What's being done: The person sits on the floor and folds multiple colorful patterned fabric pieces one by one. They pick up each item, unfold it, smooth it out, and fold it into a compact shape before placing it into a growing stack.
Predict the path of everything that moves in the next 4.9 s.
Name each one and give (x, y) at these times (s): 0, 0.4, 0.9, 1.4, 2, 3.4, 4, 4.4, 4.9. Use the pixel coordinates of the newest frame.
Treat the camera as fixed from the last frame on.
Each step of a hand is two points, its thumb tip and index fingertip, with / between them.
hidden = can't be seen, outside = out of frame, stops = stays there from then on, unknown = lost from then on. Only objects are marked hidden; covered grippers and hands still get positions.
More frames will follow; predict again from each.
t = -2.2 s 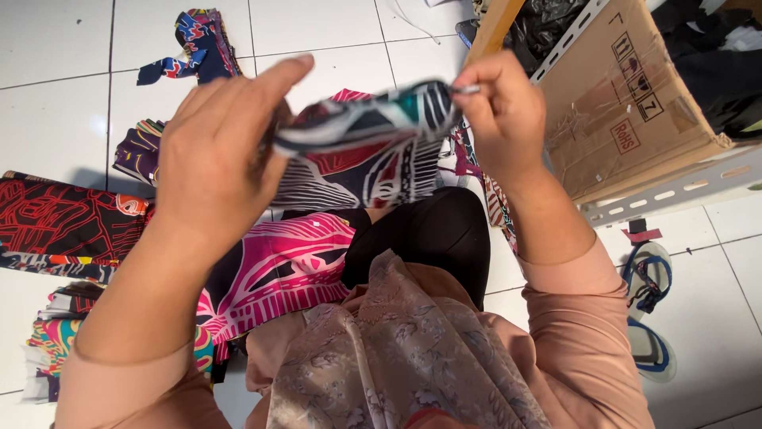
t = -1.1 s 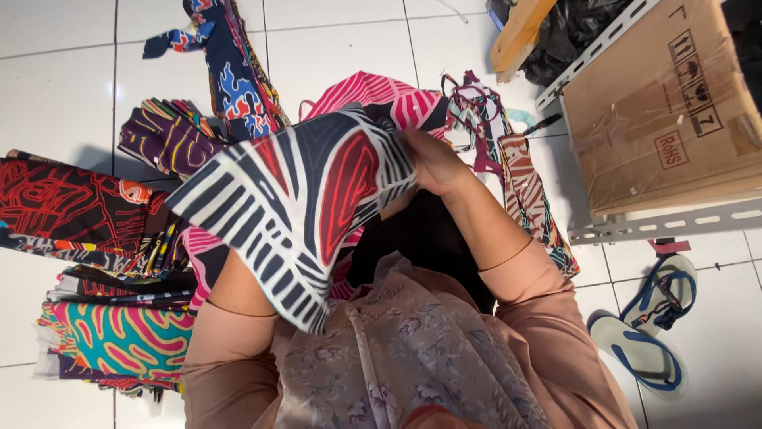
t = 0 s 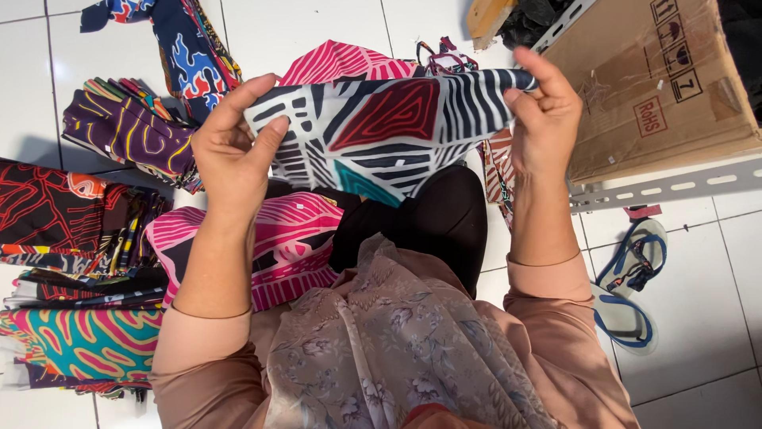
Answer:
navy and white striped fabric with red and teal patches: (381, 129) (448, 155) (448, 186) (461, 221) (452, 206) (127, 156) (111, 165) (125, 159) (125, 159)
pink and black patterned fabric: (262, 248) (262, 248) (262, 248) (262, 248) (262, 248) (262, 248) (262, 248) (157, 285) (159, 278)
left hand: (289, 120)/(269, 80) (342, 174)/(336, 161) (389, 173)/(391, 166) (393, 239)/(399, 229) (418, 219)/(434, 202) (127, 173)/(121, 162) (130, 180)/(88, 185) (162, 303)/(151, 303) (211, 333)/(213, 311)
right hand: (511, 90)/(524, 52) (576, 145)/(586, 134) (528, 120)/(530, 118) (555, 207)/(555, 205) (535, 164)/(525, 158) (348, 159)/(340, 147) (337, 176)/(333, 164) (267, 268)/(263, 257) (256, 309)/(247, 303)

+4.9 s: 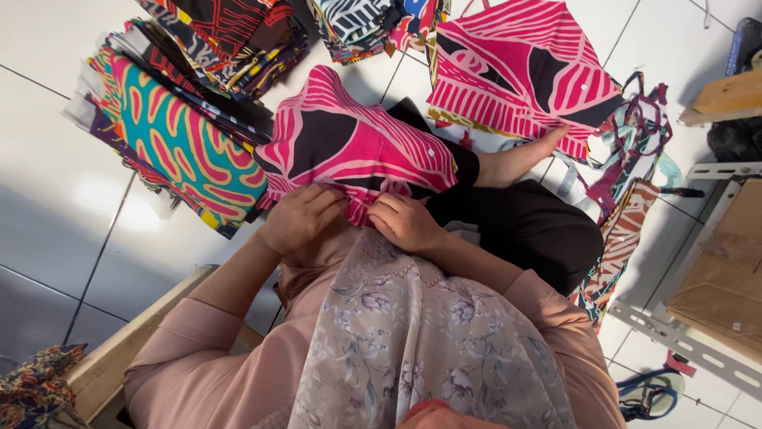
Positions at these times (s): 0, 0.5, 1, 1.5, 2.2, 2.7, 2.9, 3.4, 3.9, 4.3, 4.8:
pink and black patterned fabric: (351, 149) (363, 147) (366, 147) (378, 151) (369, 159) (360, 150) (360, 147) (369, 147) (368, 145) (449, 121) (544, 255)
left hand: (332, 218)/(345, 202) (343, 205)/(343, 202) (382, 221)/(387, 202) (385, 219)/(395, 210) (411, 207)/(394, 201) (404, 196)/(401, 195) (410, 200)/(394, 196) (406, 177)/(402, 182) (409, 186)/(407, 180) (315, 122)/(326, 100) (455, 236)/(482, 226)
right hand: (373, 224)/(370, 214) (406, 218)/(401, 209) (414, 215)/(412, 209) (469, 194)/(472, 189) (468, 166)/(471, 165) (433, 187)/(435, 145) (437, 181)/(435, 149) (466, 187)/(465, 162) (433, 209)/(448, 174) (579, 126)/(586, 125) (614, 374)/(613, 350)

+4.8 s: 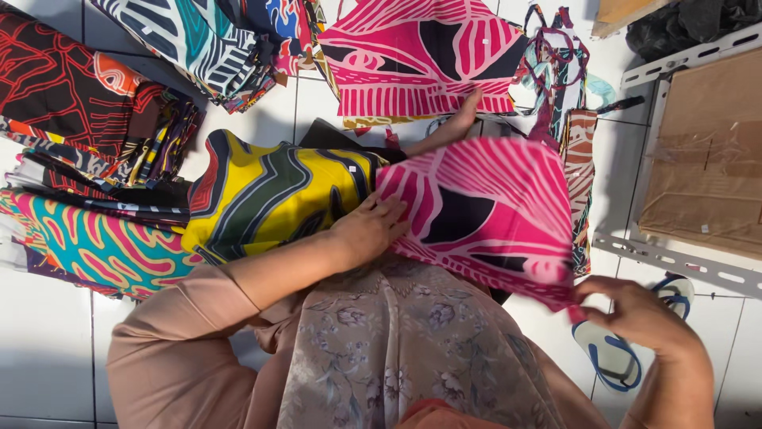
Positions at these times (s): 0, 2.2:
pink and black patterned fabric: (482, 217) (499, 172)
pink and black patterned fabric: (419, 54) (619, 76)
right hand: (579, 308)/(573, 284) (759, 145)/outside

